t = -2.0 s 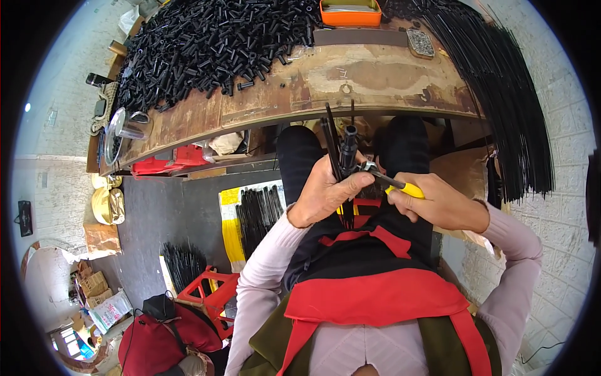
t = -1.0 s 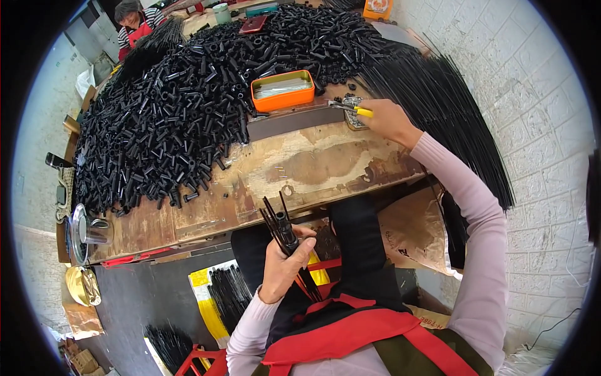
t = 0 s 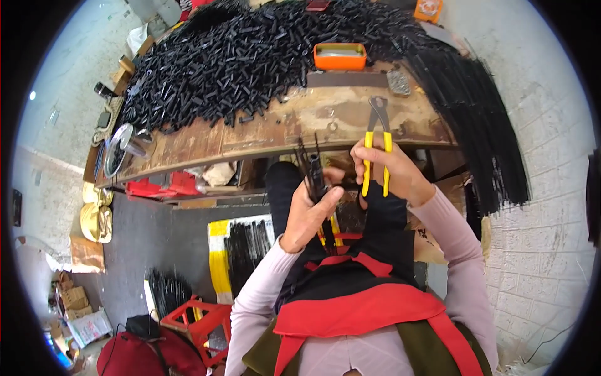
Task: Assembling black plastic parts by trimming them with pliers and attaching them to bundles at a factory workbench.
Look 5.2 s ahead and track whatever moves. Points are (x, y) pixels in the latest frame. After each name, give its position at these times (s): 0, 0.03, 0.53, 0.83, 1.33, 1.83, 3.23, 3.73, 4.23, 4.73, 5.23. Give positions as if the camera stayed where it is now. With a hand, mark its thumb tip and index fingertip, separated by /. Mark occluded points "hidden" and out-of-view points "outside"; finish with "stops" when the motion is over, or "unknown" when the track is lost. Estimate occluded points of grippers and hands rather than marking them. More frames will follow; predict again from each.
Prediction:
yellow-handled pliers: (378, 141) (374, 146) (371, 171) (371, 175) (369, 174) (369, 172) (376, 211) (375, 204) (381, 137) (396, 128) (396, 128)
bundle of black umbrella ribs: (318, 191) (318, 193) (327, 196) (325, 196) (325, 193) (324, 191) (329, 196) (327, 193) (284, 177) (348, 175) (380, 216)
left hand: (340, 191)/(338, 179) (339, 190)/(336, 173) (319, 186)/(345, 168) (319, 186)/(342, 167) (321, 183)/(342, 165) (321, 182)/(341, 164) (317, 185)/(347, 199) (315, 180)/(346, 192) (254, 145)/(279, 144) (232, 159)/(251, 156) (327, 215)/(341, 228)
right hand: (364, 145)/(359, 146) (358, 157)/(353, 158) (348, 184)/(341, 184) (346, 187)/(341, 187) (345, 184)/(343, 185) (344, 180)/(343, 183) (370, 219)/(371, 221) (377, 217)/(380, 211) (377, 154)/(382, 134) (421, 204)/(413, 169) (406, 222)/(418, 191)

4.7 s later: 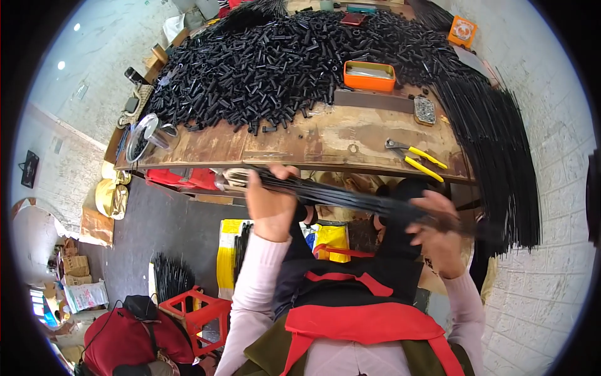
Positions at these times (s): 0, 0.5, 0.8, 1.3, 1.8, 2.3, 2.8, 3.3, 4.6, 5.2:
bundle of black umbrella ribs: (357, 201) (385, 242) (368, 227) (353, 242) (357, 250) (361, 249) (359, 204) (360, 193) (372, 235) (371, 235)
left hand: (248, 169)/(266, 169) (335, 232)/(348, 247) (363, 219)/(371, 204) (354, 238)/(349, 227) (361, 244)/(356, 238) (359, 249)/(359, 238) (364, 192)/(365, 185) (365, 185)/(361, 182) (393, 224)/(405, 210) (390, 220)/(398, 207)
right hand: (425, 240)/(423, 203) (407, 256)/(424, 227) (367, 227)/(374, 212) (355, 246)/(363, 231) (364, 257)/(378, 240) (370, 249)/(385, 234) (417, 125)/(414, 121) (422, 95)/(420, 90) (416, 204)/(412, 195) (412, 203)/(408, 199)

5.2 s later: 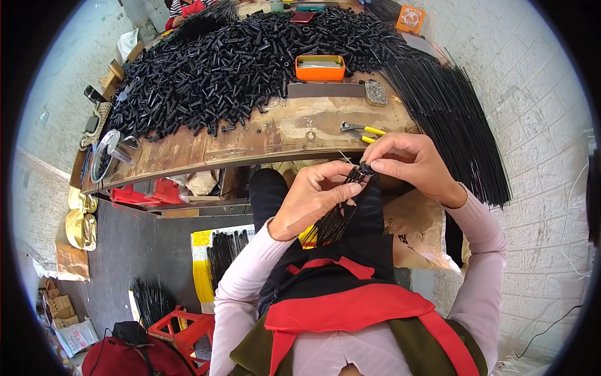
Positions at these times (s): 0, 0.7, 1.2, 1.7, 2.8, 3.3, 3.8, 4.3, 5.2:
bundle of black umbrella ribs: (342, 207) (347, 214) (342, 191) (337, 210) (299, 184) (303, 192) (303, 196) (298, 198) (309, 202)
small black plastic cap: (365, 168) (358, 177) (361, 155) (357, 177) (281, 128) (278, 133) (286, 146) (281, 147) (300, 153)
left hand: (359, 189)/(364, 177) (347, 185)/(352, 183) (349, 169)/(353, 167) (347, 186)/(353, 182) (294, 149)/(276, 121) (284, 143)/(280, 124) (294, 154)/(290, 143) (285, 150)/(287, 137) (305, 158)/(300, 139)
right hand: (377, 168)/(372, 166) (366, 186)/(371, 175) (366, 171)/(368, 155) (363, 188)/(363, 173) (298, 182)/(296, 181) (292, 178)/(293, 180) (292, 188)/(292, 190) (298, 191)/(296, 187) (305, 191)/(303, 187)

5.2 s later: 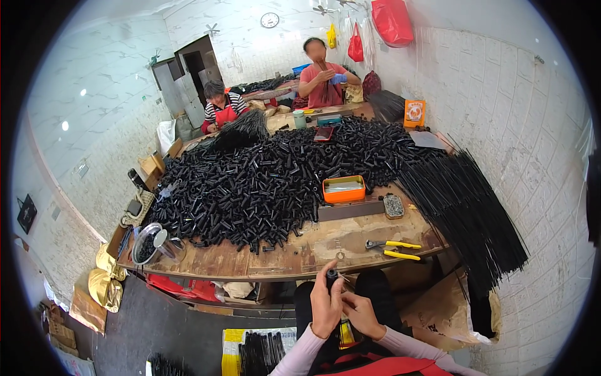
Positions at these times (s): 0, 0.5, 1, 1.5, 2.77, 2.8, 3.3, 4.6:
yellow-handled pliers: (393, 248) (393, 248) (389, 248) (381, 290) (365, 314) (366, 317) (367, 304) (359, 314)
bundle of black umbrella ribs: (341, 312) (329, 312) (332, 318) (335, 317) (334, 327) (335, 329) (336, 315) (335, 316)
small black plastic cap: (332, 274) (310, 287) (315, 290) (327, 300) (330, 320) (332, 323) (329, 303) (328, 306)
left hand: (337, 279)/(332, 263) (319, 289)/(318, 277) (323, 291)/(327, 283) (334, 301)/(330, 296) (346, 328)/(347, 305) (346, 332)/(348, 309) (345, 312)/(346, 289) (334, 310)/(348, 295)
right hand: (338, 303)/(336, 300) (359, 303)/(358, 295) (391, 259)/(396, 239) (375, 293)/(371, 296) (382, 311)/(366, 295) (384, 314)/(367, 297) (379, 315)/(372, 293) (358, 328)/(359, 331)

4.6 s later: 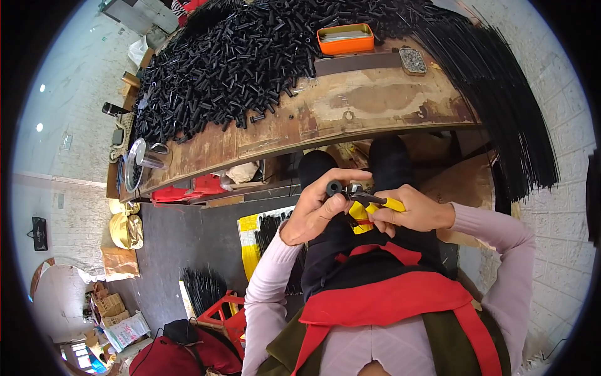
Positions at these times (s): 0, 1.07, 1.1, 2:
yellow-handled pliers: (378, 201) (378, 191) (381, 188) (410, 57)
bundle of black umbrella ribs: (345, 203) (347, 196) (350, 194) (356, 168)
small black plastic cap: (334, 188) (338, 165) (342, 163) (350, 147)
left hand: (342, 196)/(361, 171) (323, 143)/(348, 173) (324, 141)/(350, 171) (357, 147)/(372, 149)
right hand: (375, 216)/(377, 220) (376, 199)/(383, 210) (377, 197)/(384, 208) (416, 65)/(416, 61)

